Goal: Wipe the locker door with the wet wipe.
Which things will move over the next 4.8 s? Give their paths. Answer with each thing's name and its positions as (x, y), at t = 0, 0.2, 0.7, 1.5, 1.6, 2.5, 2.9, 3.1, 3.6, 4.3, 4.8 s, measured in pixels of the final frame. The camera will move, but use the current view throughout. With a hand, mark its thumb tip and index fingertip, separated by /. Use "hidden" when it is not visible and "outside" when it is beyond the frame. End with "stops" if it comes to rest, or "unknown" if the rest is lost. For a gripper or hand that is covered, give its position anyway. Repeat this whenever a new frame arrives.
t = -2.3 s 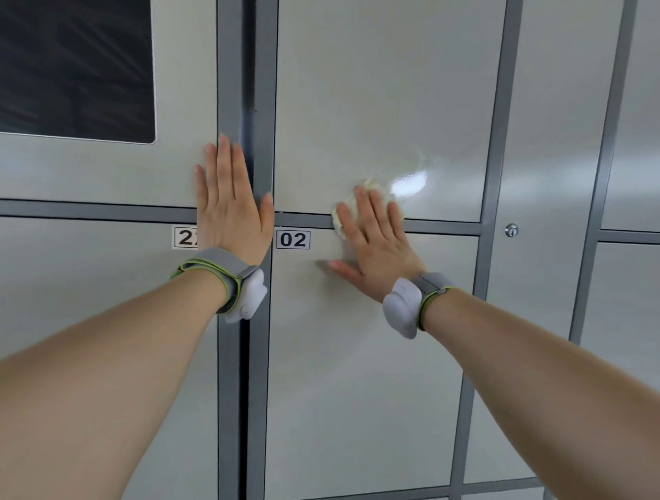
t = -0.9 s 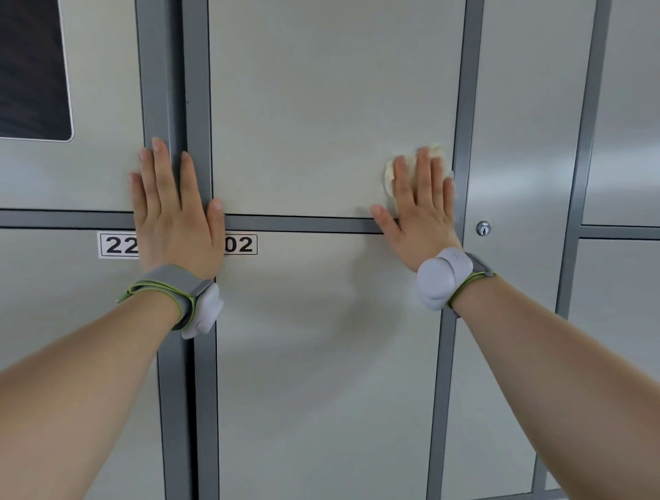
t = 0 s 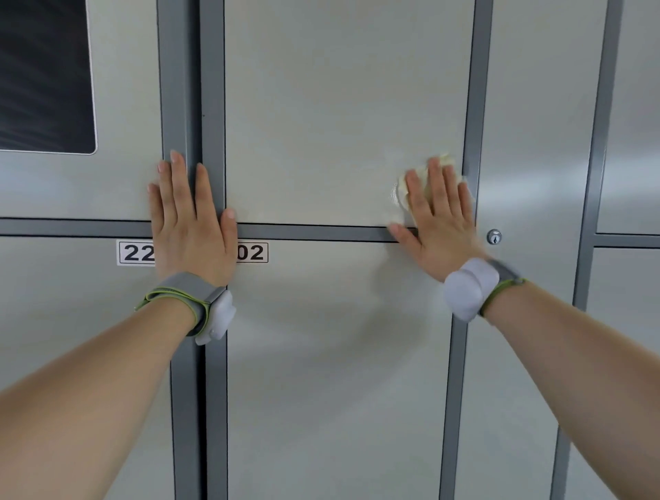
pale yellowish-white wet wipe: (429, 188) (447, 149) (448, 206) (413, 242) (395, 240) (415, 247) (394, 248) (399, 251) (388, 253) (325, 260) (321, 261)
left hand: (224, 203)/(191, 163) (224, 202)/(191, 162) (223, 204)/(191, 162) (223, 203)/(192, 162) (222, 204)/(193, 163) (221, 206)/(194, 165) (222, 205)/(194, 163) (225, 206)/(196, 165) (223, 206)/(196, 165) (208, 216)/(203, 176) (169, 235)/(156, 184)
right hand: (389, 223)/(413, 168) (403, 179)/(429, 131) (404, 241)/(432, 189) (360, 258)/(401, 215) (342, 264)/(379, 217) (365, 254)/(410, 219) (348, 271)/(381, 226) (345, 266)/(387, 225) (333, 267)/(380, 227) (265, 281)/(316, 237) (265, 274)/(318, 233)

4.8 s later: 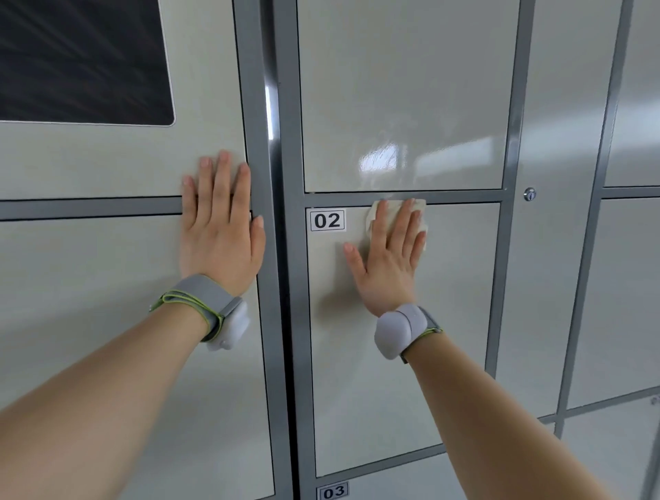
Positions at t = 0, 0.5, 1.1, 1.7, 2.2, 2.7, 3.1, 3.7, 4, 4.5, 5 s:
pale yellowish-white wet wipe: (397, 225) (379, 223) (328, 222) (331, 236) (321, 244) (331, 243) (349, 238) (364, 260) (380, 259) (396, 260) (404, 265)
left hand: (253, 209)/(236, 158) (250, 212)/(238, 165) (248, 213)/(237, 166) (247, 214)/(238, 167) (247, 213)/(237, 166) (248, 214)/(238, 167) (246, 213)/(235, 167) (256, 227)/(234, 177) (268, 259)/(239, 214) (272, 261)/(239, 223) (272, 260)/(238, 223)
right hand: (347, 240)/(386, 200) (327, 242)/(363, 201) (301, 248)/(307, 209) (301, 266)/(307, 226) (288, 278)/(296, 233) (296, 276)/(306, 231) (311, 265)/(330, 219) (321, 284)/(346, 239) (341, 281)/(362, 238) (358, 284)/(378, 239) (368, 294)/(383, 248)

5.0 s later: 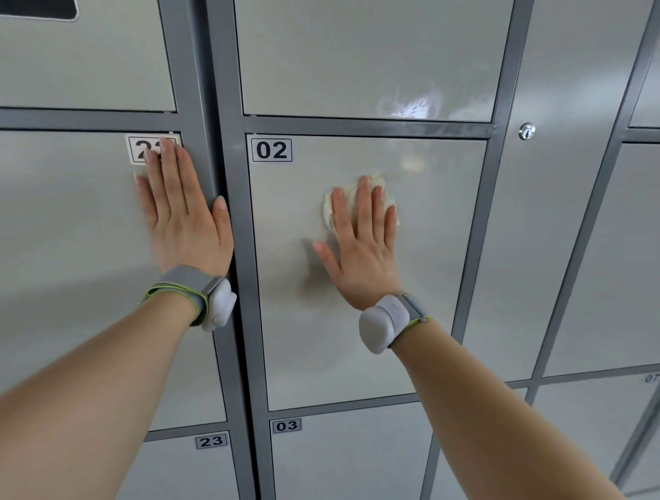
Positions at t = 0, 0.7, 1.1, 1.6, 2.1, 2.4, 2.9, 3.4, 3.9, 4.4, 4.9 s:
pale yellowish-white wet wipe: (360, 206) (402, 199) (404, 209) (434, 200) (456, 187) (458, 196) (453, 227) (449, 231) (450, 208) (444, 214) (441, 218)
right hand: (314, 235)/(341, 187) (356, 224)/(385, 176) (356, 231)/(386, 187) (383, 219)/(420, 177) (406, 202)/(443, 164) (409, 208)/(445, 170) (405, 241)/(440, 202) (401, 241)/(439, 205) (406, 214)/(442, 182) (422, 224)/(437, 186) (422, 235)/(432, 200)

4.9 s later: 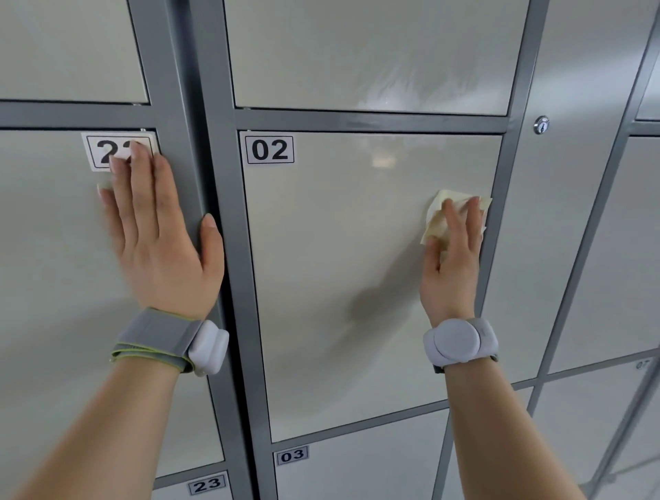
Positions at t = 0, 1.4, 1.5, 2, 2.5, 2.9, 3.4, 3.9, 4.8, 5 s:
pale yellowish-white wet wipe: (455, 220) (408, 218) (413, 215) (391, 213) (361, 218) (370, 188) (353, 176) (341, 174) (297, 227) (293, 213)
left hand: (196, 208)/(146, 156) (196, 209)/(150, 159) (197, 210)/(151, 160) (195, 209)/(148, 159) (195, 207)/(149, 158) (195, 207)/(152, 160) (195, 208)/(152, 159) (197, 207)/(153, 160) (154, 250)/(103, 209) (154, 254)/(108, 212)
right hand: (435, 238)/(444, 200) (399, 248)/(398, 200) (402, 244)/(404, 196) (381, 242)/(380, 194) (352, 247)/(349, 201) (352, 218)/(357, 169) (339, 207)/(341, 155) (323, 202)/(327, 153) (264, 266)/(264, 215) (258, 251)/(261, 199)

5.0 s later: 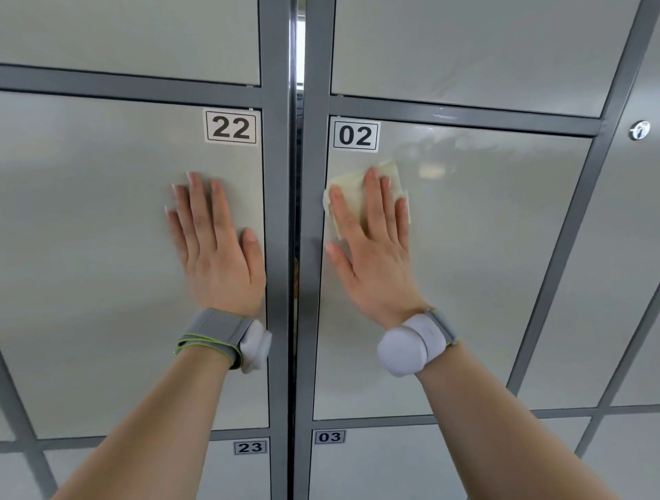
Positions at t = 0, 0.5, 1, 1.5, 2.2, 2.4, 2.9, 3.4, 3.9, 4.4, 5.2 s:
pale yellowish-white wet wipe: (366, 199) (348, 227) (338, 250) (352, 255) (360, 275) (393, 229) (401, 240) (409, 254) (422, 266) (437, 266) (495, 229)
left hand: (238, 224)/(207, 181) (237, 225)/(209, 183) (237, 228)/(209, 183) (237, 226)/(209, 183) (235, 227)/(207, 183) (237, 227)/(208, 183) (236, 229)/(208, 183) (286, 249)/(255, 207) (291, 252)/(257, 214) (294, 247)/(256, 212) (298, 248)/(257, 216)
right hand: (330, 231)/(337, 183) (321, 267)/(317, 220) (315, 292)/(309, 243) (327, 295)/(325, 247) (335, 316)/(332, 269) (359, 262)/(368, 216) (370, 272)/(376, 224) (376, 283)/(385, 238) (391, 296)/(397, 254) (407, 302)/(413, 255) (457, 254)/(470, 209)

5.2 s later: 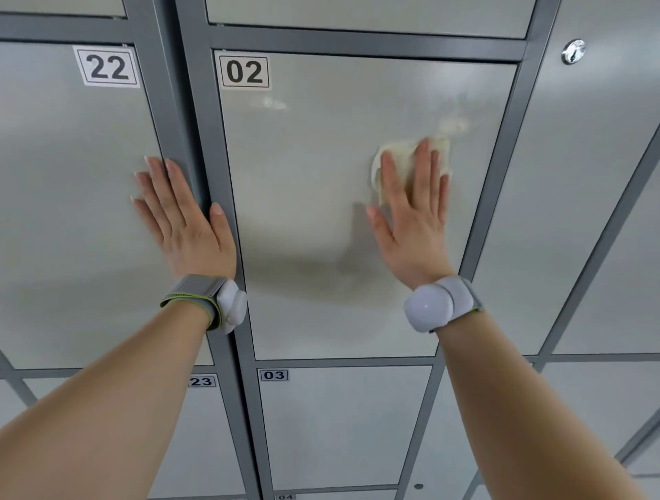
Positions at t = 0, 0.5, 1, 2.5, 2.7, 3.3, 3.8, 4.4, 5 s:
pale yellowish-white wet wipe: (410, 172) (405, 201) (418, 215) (426, 218) (405, 239) (362, 219) (341, 232) (321, 231) (293, 216)
left hand: (208, 196)/(162, 163) (208, 198)/(165, 163) (209, 198)/(164, 164) (216, 226)/(178, 188) (216, 228)/(178, 191) (212, 239)/(181, 198) (170, 226)/(123, 190) (166, 229)/(126, 196) (166, 231)/(130, 198)
right hand: (371, 200)/(388, 152) (370, 228)/(385, 182) (379, 241)/(399, 195) (377, 240)/(409, 197) (358, 261)/(387, 217) (318, 245)/(346, 199) (296, 259)/(323, 214) (273, 254)/(308, 212) (247, 238)/(286, 196)

